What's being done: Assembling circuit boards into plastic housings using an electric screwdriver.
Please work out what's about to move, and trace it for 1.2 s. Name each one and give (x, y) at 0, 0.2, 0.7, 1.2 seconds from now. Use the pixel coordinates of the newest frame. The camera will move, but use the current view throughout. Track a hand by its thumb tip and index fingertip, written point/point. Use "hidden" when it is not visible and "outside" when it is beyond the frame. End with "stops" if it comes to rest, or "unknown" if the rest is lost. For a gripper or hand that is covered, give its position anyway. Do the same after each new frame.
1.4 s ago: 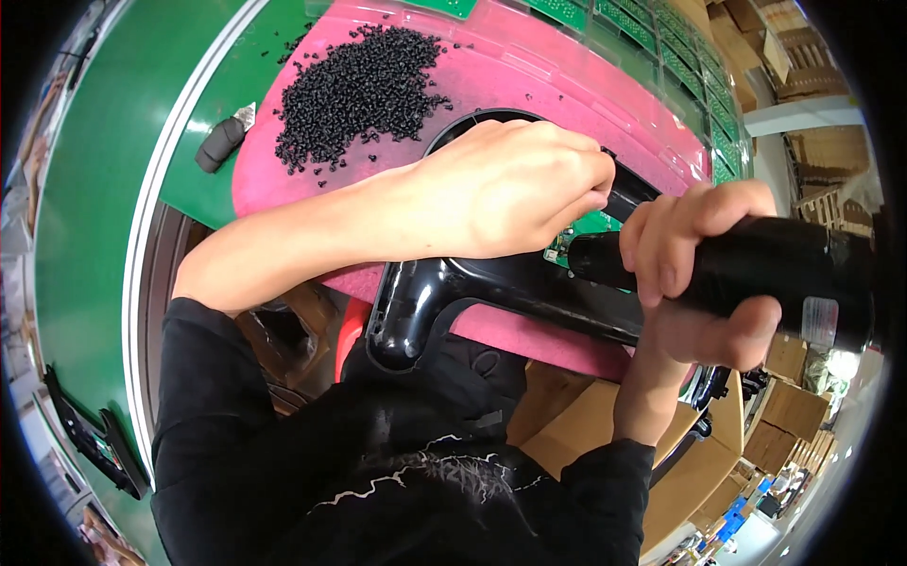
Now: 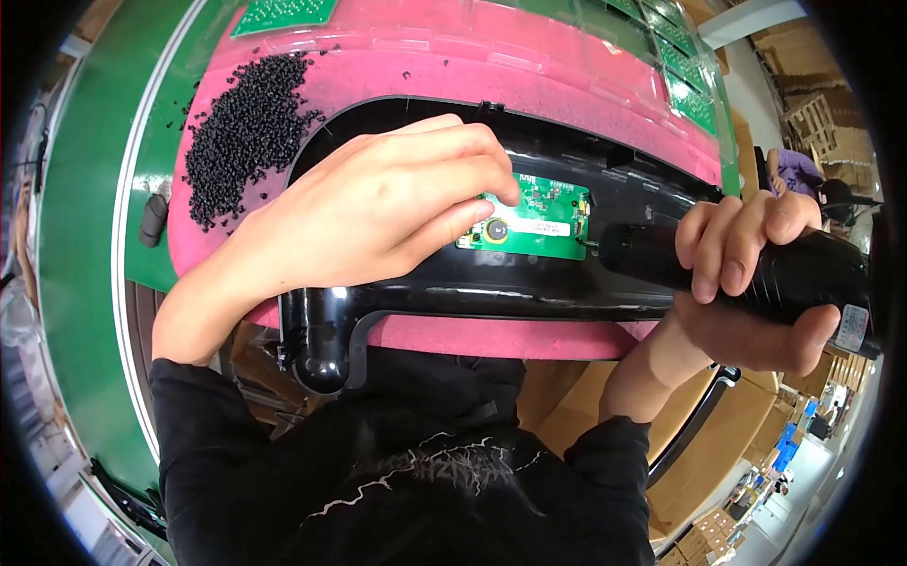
black electric screwdriver: (744, 272) (735, 266) (750, 260) (665, 60)
left hand: (472, 207)/(496, 194) (471, 210)/(499, 195) (415, 99)/(428, 69) (427, 141)/(413, 116)
right hand: (833, 350)/(785, 216) (826, 345)/(776, 214) (826, 326)/(756, 187) (776, 120)/(751, 100)

